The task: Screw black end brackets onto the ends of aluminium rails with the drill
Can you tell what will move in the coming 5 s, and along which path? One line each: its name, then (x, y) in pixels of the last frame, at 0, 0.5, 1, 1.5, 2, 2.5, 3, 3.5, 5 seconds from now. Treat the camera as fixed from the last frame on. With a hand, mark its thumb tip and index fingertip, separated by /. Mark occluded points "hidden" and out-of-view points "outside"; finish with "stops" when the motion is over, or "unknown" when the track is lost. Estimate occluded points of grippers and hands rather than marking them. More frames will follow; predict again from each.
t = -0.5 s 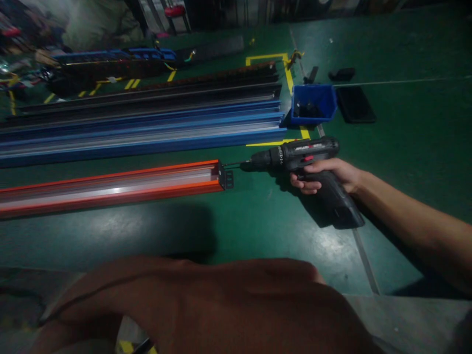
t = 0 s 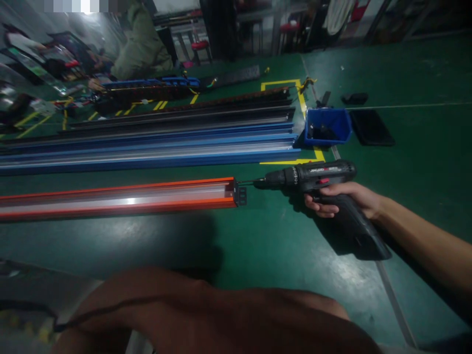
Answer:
orange aluminium rail: (122, 201) (122, 201) (129, 201) (134, 202) (138, 202) (129, 202) (132, 202) (135, 201) (129, 202)

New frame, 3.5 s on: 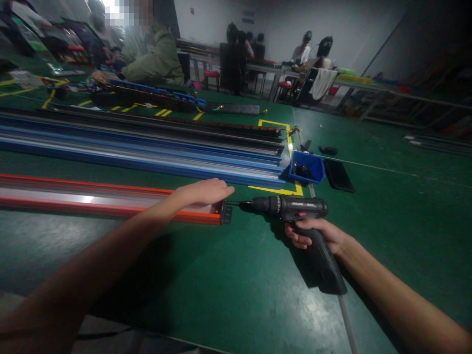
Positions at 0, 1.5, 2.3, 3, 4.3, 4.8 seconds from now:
orange aluminium rail: (111, 201) (104, 202) (110, 201) (104, 200) (92, 200) (53, 202)
right hand: (297, 226)/(291, 233) (297, 223)/(290, 231) (296, 226)/(291, 232) (297, 225)/(290, 232) (296, 223)/(286, 230) (301, 235)/(287, 230)

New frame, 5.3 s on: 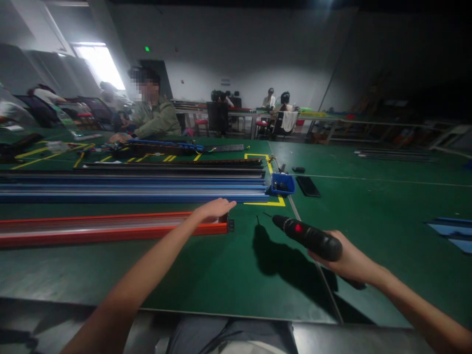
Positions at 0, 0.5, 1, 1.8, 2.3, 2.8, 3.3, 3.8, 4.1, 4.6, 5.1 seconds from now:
black cordless drill: (313, 241) (313, 276) (324, 256) (319, 240) (309, 226) (312, 228) stops
orange aluminium rail: (118, 228) (92, 236) (99, 231) (119, 231) (119, 232) (124, 228) (141, 233) (144, 240) (147, 242) (150, 245) (146, 243)
left hand: (236, 204)/(226, 215) (236, 199)/(225, 210) (194, 215)/(194, 206) (140, 232)/(143, 218) (159, 235)/(160, 219) (174, 241)/(175, 223) (186, 249)/(187, 228) (185, 256)/(186, 235) (186, 256)/(186, 235) (185, 258)/(184, 235) (178, 217)/(179, 203)
right hand: (311, 256)/(313, 253) (319, 269)/(304, 254) (331, 252)/(319, 243) (326, 256)/(320, 243) (306, 230)/(296, 209) (262, 226)/(262, 223) (270, 232)/(269, 232) (274, 242)/(272, 223) (269, 244)/(262, 218) (269, 246)/(258, 224) (257, 240)/(248, 213)

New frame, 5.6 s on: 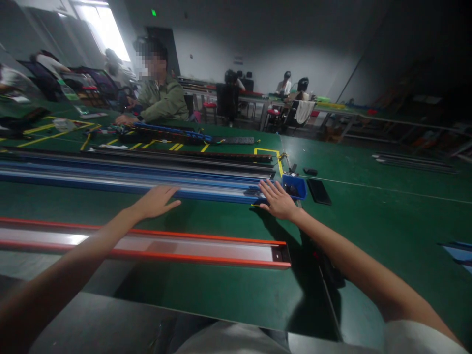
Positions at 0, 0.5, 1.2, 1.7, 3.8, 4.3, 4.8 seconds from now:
blue aluminium rail: (140, 187) (143, 189) (157, 196) (158, 200) (141, 222) (155, 225) (143, 224)
left hand: (180, 202)/(179, 189) (179, 204)/(177, 192) (173, 208)/(172, 200) (170, 211)/(169, 204) (153, 220)/(149, 223) (148, 221)/(146, 223) (147, 219)/(148, 218)
right hand: (259, 205)/(258, 185) (251, 204)/(252, 187) (249, 214)/(249, 195) (249, 219)/(248, 198) (246, 245)/(247, 216) (245, 248)/(242, 215) (249, 243)/(246, 209)

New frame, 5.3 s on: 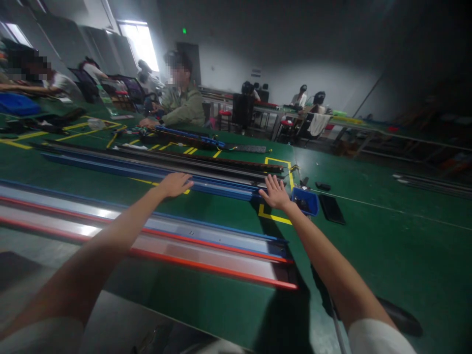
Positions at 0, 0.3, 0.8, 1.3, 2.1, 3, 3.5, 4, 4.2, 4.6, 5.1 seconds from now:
blue aluminium rail: (159, 176) (158, 175) (153, 179) (149, 185) (156, 191) (145, 203) (148, 206) (160, 207) (162, 205) stops
left hand: (192, 183)/(190, 179) (192, 188)/(188, 183) (190, 192)/(185, 187) (183, 195)/(182, 193) (178, 200)/(176, 198) (172, 208)/(170, 205) (170, 208)/(165, 212) (168, 209)/(160, 217) (168, 208)/(161, 218) (169, 196)/(165, 200) (198, 177)/(195, 175)
right hand: (259, 191)/(265, 179) (257, 194)/(264, 184) (256, 197)/(263, 186) (255, 202)/(262, 190) (253, 208)/(260, 197) unknown

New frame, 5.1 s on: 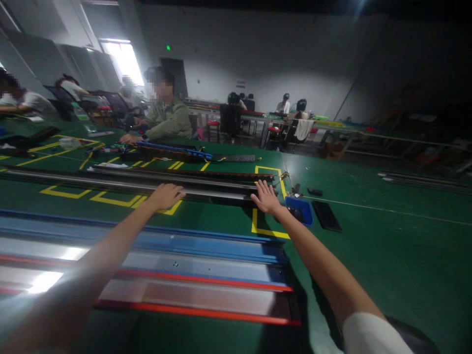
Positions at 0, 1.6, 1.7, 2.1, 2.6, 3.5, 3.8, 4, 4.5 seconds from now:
black aluminium rail: (140, 186) (124, 198) (125, 197) (124, 201) (125, 203) (125, 209) (128, 210) (130, 211) (127, 214)
left hand: (184, 194)/(181, 191) (182, 207)/(176, 201) (183, 207)/(177, 201) unknown
right hand: (251, 194)/(256, 183) (252, 199)/(260, 188) (252, 199)/(260, 189) (253, 202)/(261, 191) (253, 206)/(259, 194) (255, 217)/(258, 206) (255, 218)/(258, 208) (252, 218)/(258, 203) (253, 217)/(261, 204)

